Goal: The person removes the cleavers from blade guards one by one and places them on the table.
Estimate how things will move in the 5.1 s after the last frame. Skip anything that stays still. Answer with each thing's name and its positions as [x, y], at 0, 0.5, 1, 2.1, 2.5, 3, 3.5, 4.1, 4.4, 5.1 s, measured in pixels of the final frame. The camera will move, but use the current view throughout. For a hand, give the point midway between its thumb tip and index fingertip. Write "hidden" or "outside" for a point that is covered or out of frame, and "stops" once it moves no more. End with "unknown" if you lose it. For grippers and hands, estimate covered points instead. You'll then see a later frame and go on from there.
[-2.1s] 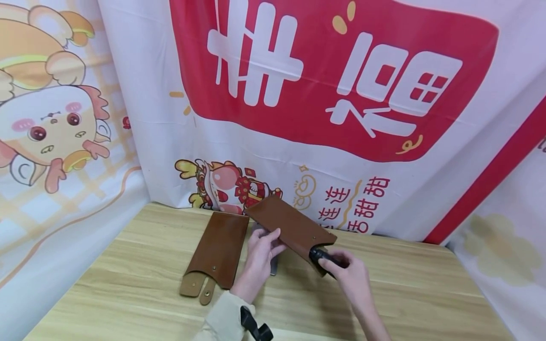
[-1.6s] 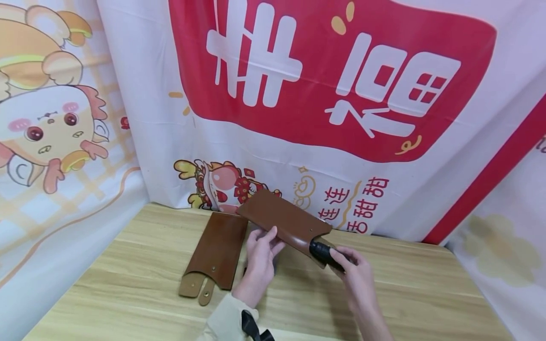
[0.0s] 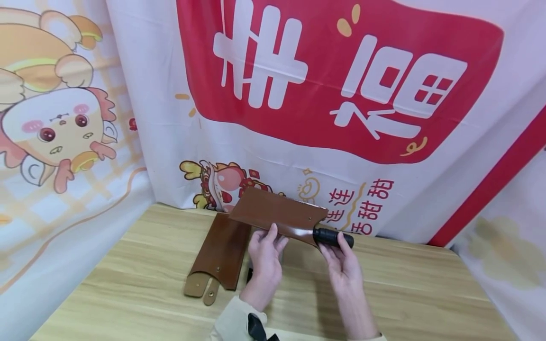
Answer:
brown leather blade guard: [277, 215] [273, 213] [263, 208] [254, 206] [252, 205] [251, 205] [252, 205] [244, 202] [249, 204] [272, 211]
black cleaver: [322, 235] [318, 228] [313, 222] [311, 221] [314, 221] [318, 221] [326, 221] [340, 219] [346, 214] [330, 217]
left hand: [270, 224] [263, 222] [251, 218] [246, 213] [243, 212] [240, 210] [240, 211] [233, 211] [241, 212] [262, 216]
right hand: [333, 231] [339, 231] [345, 229] [348, 230] [354, 229] [361, 229] [368, 230] [388, 232] [394, 233] [378, 230]

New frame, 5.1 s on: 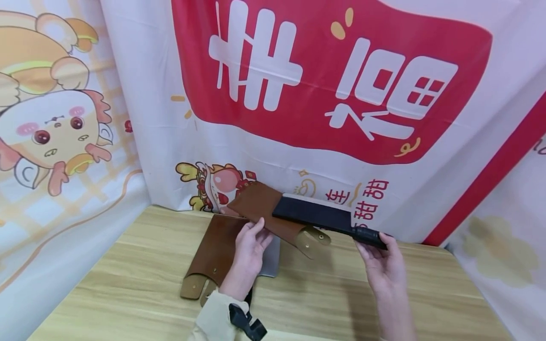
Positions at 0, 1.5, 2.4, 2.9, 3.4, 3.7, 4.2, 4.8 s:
brown leather blade guard: [269, 212] [259, 210] [294, 224] [304, 236] [312, 246] [312, 253] [311, 258] [311, 262]
black cleaver: [326, 218] [306, 242] [342, 224] [347, 227] [351, 233] [351, 236] [354, 242] [354, 248]
left hand: [258, 217] [245, 210] [271, 220] [283, 229] [290, 238] [292, 243] [293, 247] [293, 251]
right hand: [373, 230] [318, 270] [342, 255] [345, 252] [348, 256] [348, 258] [351, 261] [351, 266]

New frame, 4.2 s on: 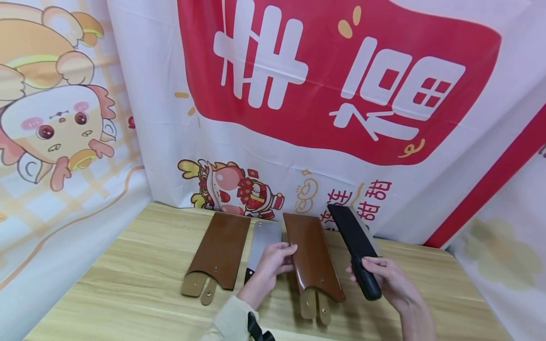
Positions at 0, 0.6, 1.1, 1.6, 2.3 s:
black cleaver: [356, 242] [356, 248] [354, 255] [351, 260] [345, 265]
right hand: [353, 262] [352, 266] [351, 273] [348, 277] [341, 289]

